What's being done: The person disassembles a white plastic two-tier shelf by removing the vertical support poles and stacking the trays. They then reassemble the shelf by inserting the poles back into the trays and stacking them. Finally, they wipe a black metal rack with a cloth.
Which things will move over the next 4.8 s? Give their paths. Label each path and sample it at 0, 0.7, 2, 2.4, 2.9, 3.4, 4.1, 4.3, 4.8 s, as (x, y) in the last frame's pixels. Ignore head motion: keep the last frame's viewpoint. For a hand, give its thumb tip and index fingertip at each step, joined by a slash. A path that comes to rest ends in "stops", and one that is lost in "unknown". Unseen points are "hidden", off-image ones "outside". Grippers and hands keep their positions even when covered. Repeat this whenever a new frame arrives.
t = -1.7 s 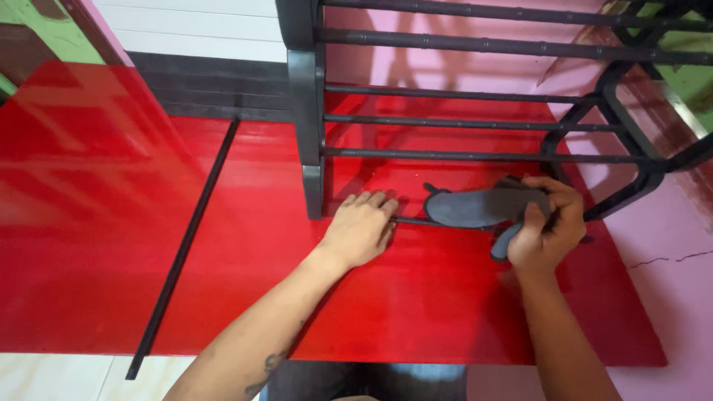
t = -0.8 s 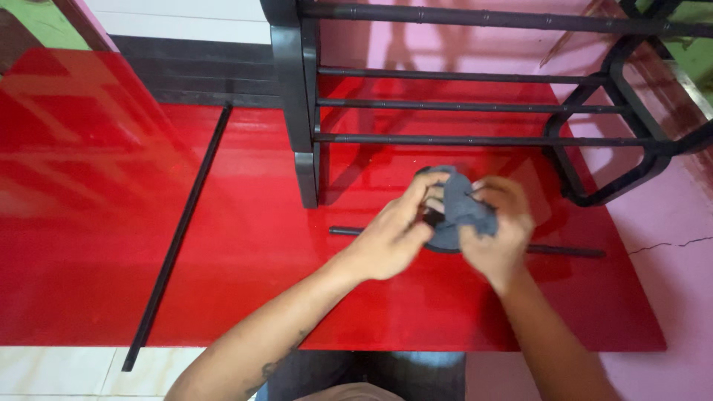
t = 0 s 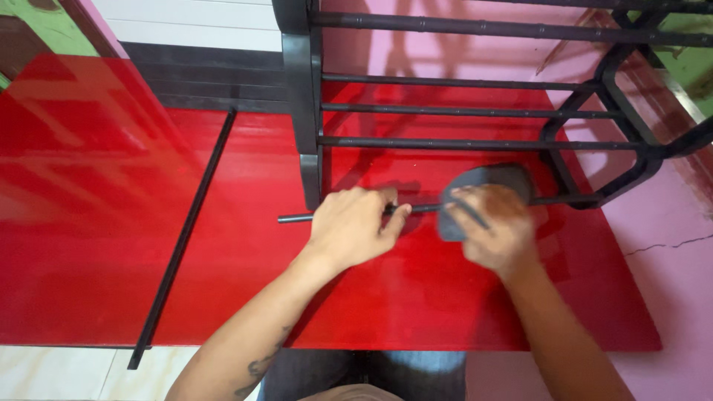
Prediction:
gray and yellow cloth: (481, 198) (556, 181) (667, 220) (569, 191) (532, 197) (555, 197) (604, 202) (493, 189) (555, 189)
thin black metal rod: (432, 207) (446, 214) (482, 237) (491, 209) (447, 219) (447, 223) (426, 198) (424, 204) (409, 198)
left hand: (405, 210)/(391, 212) (415, 211)/(382, 235) (436, 235)/(410, 249) (428, 214)/(404, 235) (435, 221)/(422, 221) (438, 222)/(423, 237) (422, 199)/(411, 220) (424, 205)/(409, 223) (412, 203)/(389, 208)
right hand: (464, 217)/(451, 204) (503, 212)/(511, 191) (708, 212)/(670, 209) (629, 197)/(625, 169) (608, 186)/(572, 177) (624, 189)/(593, 177) (585, 194)/(622, 194) (480, 196)/(479, 177) (524, 193)/(532, 165)

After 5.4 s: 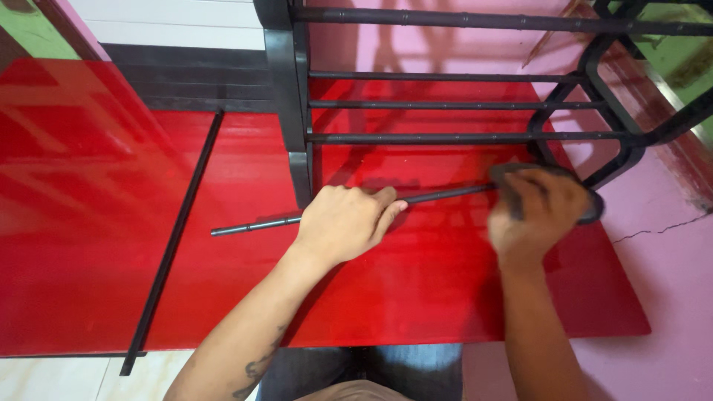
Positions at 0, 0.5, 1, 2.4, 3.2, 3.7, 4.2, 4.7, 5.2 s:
gray and yellow cloth: (546, 192) (576, 189) (471, 186) (456, 175) (492, 175) (434, 178) (462, 191) (504, 166) (462, 166)
thin black metal rod: (392, 203) (392, 202) (381, 202) (376, 215) (376, 210) (368, 209) (370, 216) (381, 211) (380, 209)
left hand: (401, 205)/(384, 204) (398, 207)/(376, 208) (393, 203)/(374, 205) (387, 219)/(381, 211) (385, 215)/(377, 206) (385, 212)/(377, 203) (390, 219)/(381, 212) (391, 216)/(377, 211) (387, 212)/(373, 216)
right hand: (504, 183)/(507, 181) (545, 182)/(544, 180) (451, 212)/(437, 191) (419, 205)/(426, 178) (456, 180)/(474, 179) (406, 209)/(403, 183) (421, 201)/(432, 193) (468, 172)/(476, 167) (431, 194)/(421, 174)

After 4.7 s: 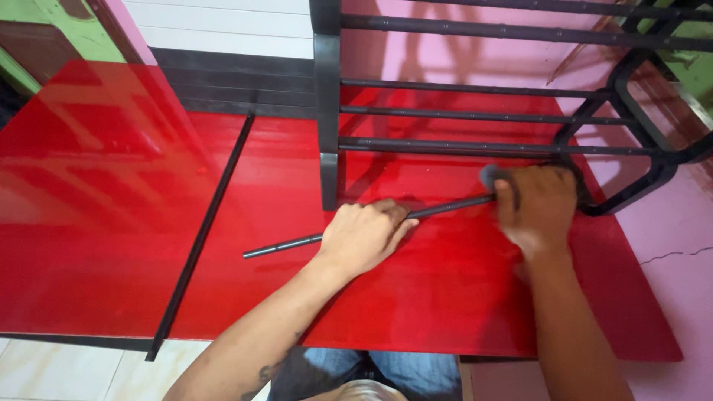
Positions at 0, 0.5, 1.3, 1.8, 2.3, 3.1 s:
gray and yellow cloth: (529, 179) (487, 177) (521, 198) (479, 184) (457, 197) (486, 216)
thin black metal rod: (403, 217) (402, 215) (402, 216) (394, 215) (390, 220) (415, 244)
left hand: (413, 223)/(398, 217) (409, 218)/(394, 222) (406, 222)/(394, 214) (407, 218)/(389, 217) (407, 224)/(391, 225) (420, 246)/(392, 265)
right hand: (491, 183)/(499, 179) (453, 203)/(445, 183) (493, 183)/(503, 197) (451, 213)/(437, 188) (428, 227)/(420, 203) (445, 240)/(448, 225)

